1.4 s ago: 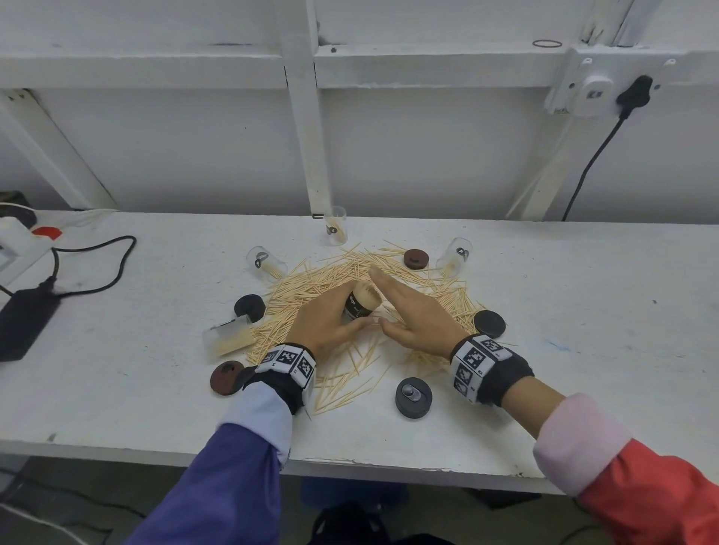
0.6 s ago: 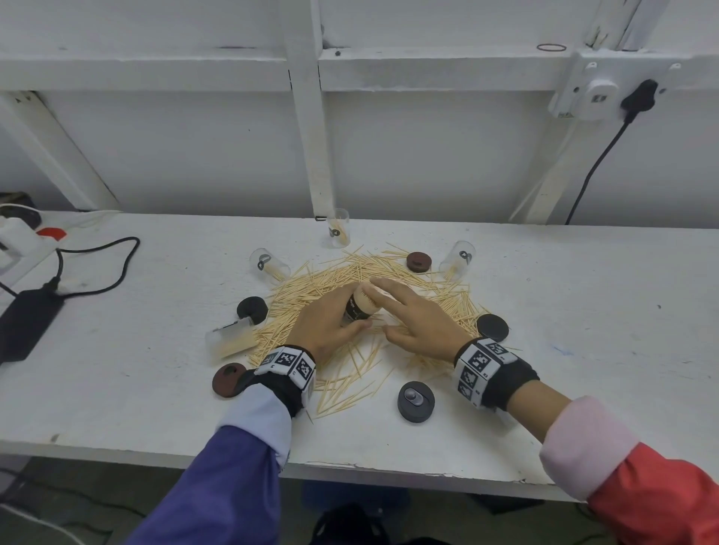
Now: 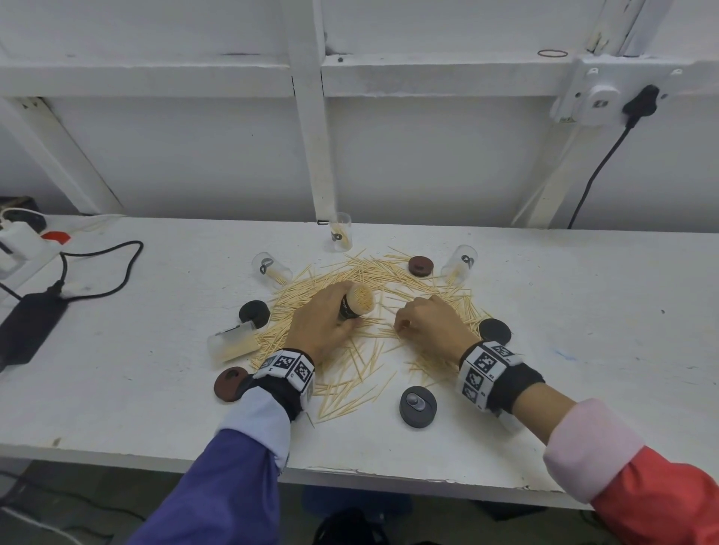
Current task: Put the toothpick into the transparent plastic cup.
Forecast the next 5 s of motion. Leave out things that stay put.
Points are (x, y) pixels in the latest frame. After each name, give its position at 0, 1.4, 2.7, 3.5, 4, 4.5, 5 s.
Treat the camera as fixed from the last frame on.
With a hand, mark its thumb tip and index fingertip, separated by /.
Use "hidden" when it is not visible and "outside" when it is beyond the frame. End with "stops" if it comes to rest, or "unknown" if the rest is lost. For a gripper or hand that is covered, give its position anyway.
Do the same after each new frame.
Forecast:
toothpick-filled clear cup with black label: (356, 302) (372, 322) (376, 327) (372, 318) (369, 309) (366, 310) (353, 296)
small pinch of toothpicks: (395, 327) (386, 311) (388, 311) hidden hidden hidden hidden
left hand: (359, 319)/(353, 288) (376, 339)/(379, 304) (380, 345)/(384, 308) (384, 335)/(381, 300) (383, 327)/(372, 294) (382, 327)/(368, 298) (371, 311)/(348, 282)
right hand: (399, 323)/(395, 323) (393, 306)/(394, 304) (390, 305)/(394, 303) (396, 300)/(385, 278) (408, 317)/(374, 287) (401, 314)/(366, 286) (406, 424)/(395, 384)

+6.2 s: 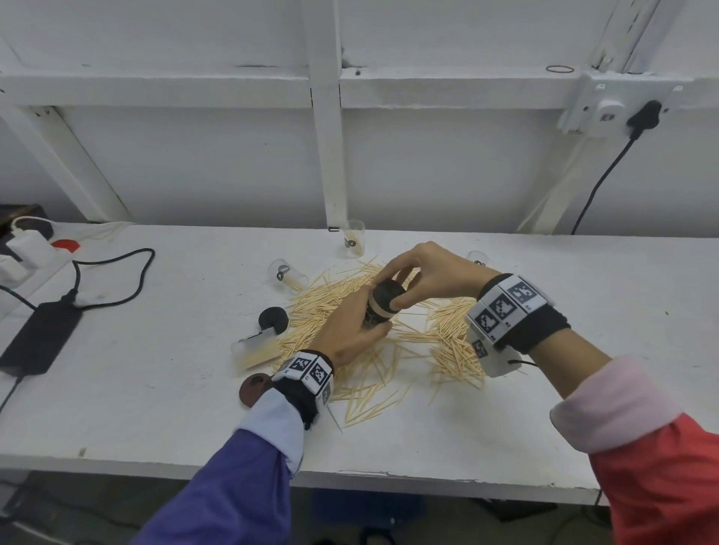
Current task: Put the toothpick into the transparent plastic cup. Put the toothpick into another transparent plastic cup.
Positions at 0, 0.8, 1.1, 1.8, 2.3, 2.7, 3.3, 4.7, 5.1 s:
toothpick-filled clear cup with black label: (377, 309) (405, 296) (418, 290) (426, 285) (421, 286) (435, 294) (518, 285) stops
round black lid: (389, 296) (422, 284) (431, 281) (440, 273) (439, 273) (450, 277) (525, 266) stops
transparent plastic cup: (476, 258) (476, 258) (476, 258) (476, 258) (476, 258) (476, 258) (476, 258) (407, 297) (398, 310)
left hand: (392, 322)/(385, 297) (414, 322)/(409, 306) (429, 307)/(419, 288) (437, 305)/(427, 288) (431, 305)/(421, 287) (445, 313)/(427, 275) (373, 315)/(380, 295) (407, 317)/(382, 272) (404, 322)/(391, 296)
right hand: (390, 302)/(374, 283) (422, 308)/(405, 278) (415, 269)/(426, 277) (433, 244)/(450, 287) (424, 270)/(426, 266) (436, 274)/(440, 267) (511, 275)/(518, 261) (410, 282)/(405, 279) (443, 305)/(415, 291)

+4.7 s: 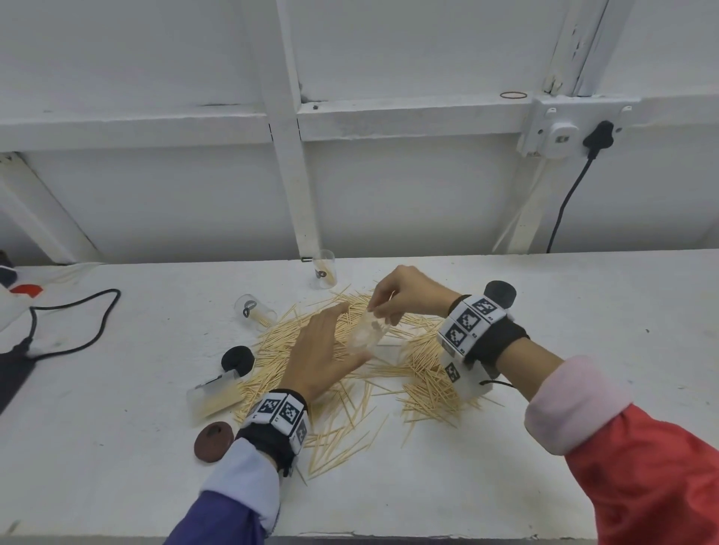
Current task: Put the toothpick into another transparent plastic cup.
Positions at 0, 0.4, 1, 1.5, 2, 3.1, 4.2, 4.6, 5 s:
transparent plastic cup: (366, 333) (358, 347) (356, 346) (356, 348) (355, 347) (352, 344) (346, 342) (338, 339) (336, 335)
bunch of toothpicks: hidden hidden hidden hidden (398, 343) (384, 322) (392, 310) (385, 284) (384, 284)
left hand: (373, 351)/(348, 304) (372, 356)/(359, 329) (368, 356)/(357, 335) (368, 356)/(355, 333) (367, 357)/(354, 333) (366, 348)/(353, 323) (366, 346)/(352, 322) (358, 350)/(348, 320) (355, 348)/(343, 317)
right hand: (376, 314)/(372, 310) (414, 335)/(385, 321) (437, 356)/(411, 334) (402, 352)/(398, 344) (398, 348)/(402, 339) (373, 323)/(382, 329) (381, 289)/(382, 300) (373, 270)/(376, 280) (374, 269)/(375, 279)

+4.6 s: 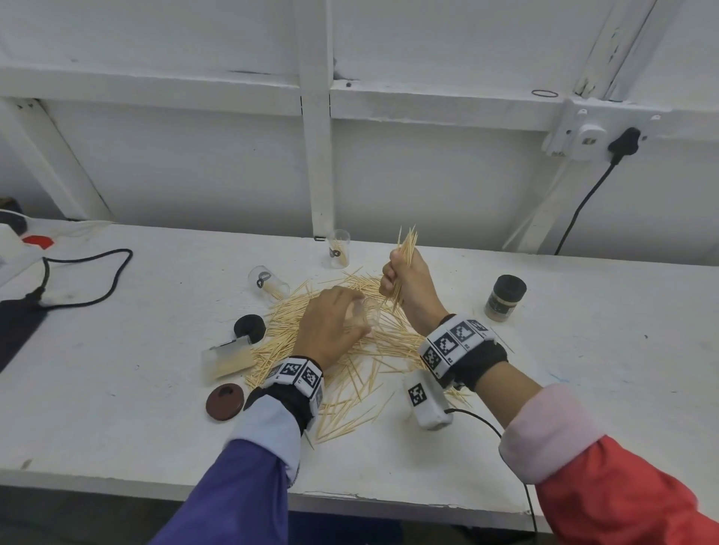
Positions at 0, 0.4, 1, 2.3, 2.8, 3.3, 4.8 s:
bunch of toothpicks: (404, 265) (403, 265) (378, 267) (368, 288) (368, 291) (362, 304) (355, 307)
left hand: (370, 328)/(362, 299) (367, 325)/(357, 295) (379, 311)/(358, 298) (373, 305)/(353, 295) (371, 309)/(353, 296) (375, 312)/(357, 291) (365, 317)/(358, 287)
right hand: (393, 251)/(395, 261) (394, 251)/(394, 260) (374, 250)/(370, 256) (368, 270)/(346, 279) (364, 272)/(355, 285) (368, 276)/(362, 283) (365, 313)/(361, 288)

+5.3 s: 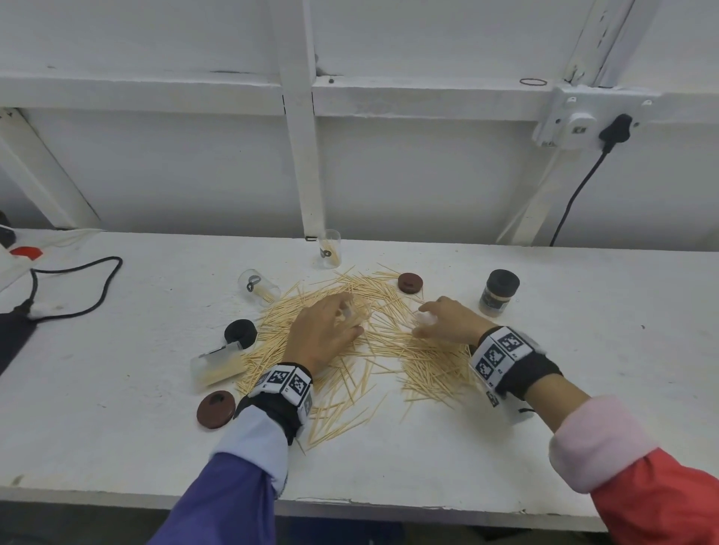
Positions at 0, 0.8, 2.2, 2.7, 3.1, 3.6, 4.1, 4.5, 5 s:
second bunch of toothpicks: hidden (418, 356) (413, 350) (402, 341) (396, 335) (396, 329) (396, 314) (394, 314) (386, 317)
right hand: (413, 333)/(422, 323) (423, 404)/(407, 333) (424, 371)/(423, 342) (423, 342)/(422, 339) (414, 340)/(409, 330) (414, 337)/(411, 332) (397, 318)/(408, 321) (392, 316)/(404, 321) (393, 322)/(404, 323)

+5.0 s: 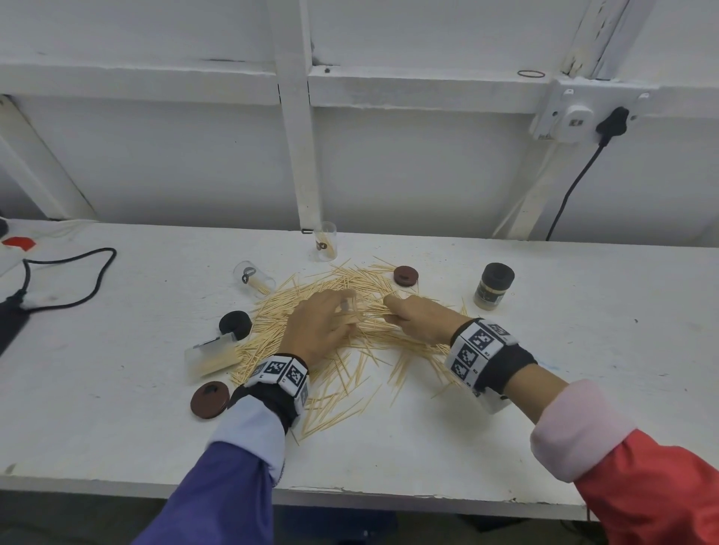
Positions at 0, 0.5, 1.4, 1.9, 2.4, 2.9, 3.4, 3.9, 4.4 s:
second bunch of toothpicks: (381, 309) (374, 306) (359, 307) (362, 307) (360, 306) (363, 306) (362, 307) stops
right hand: (388, 314)/(398, 315) (385, 304)/(390, 306) (379, 297)/(374, 297) (385, 295)/(369, 296) (372, 295)/(368, 296) (385, 293)/(368, 294) (379, 309)/(365, 294) (370, 310)/(365, 302) (373, 299)/(368, 294)

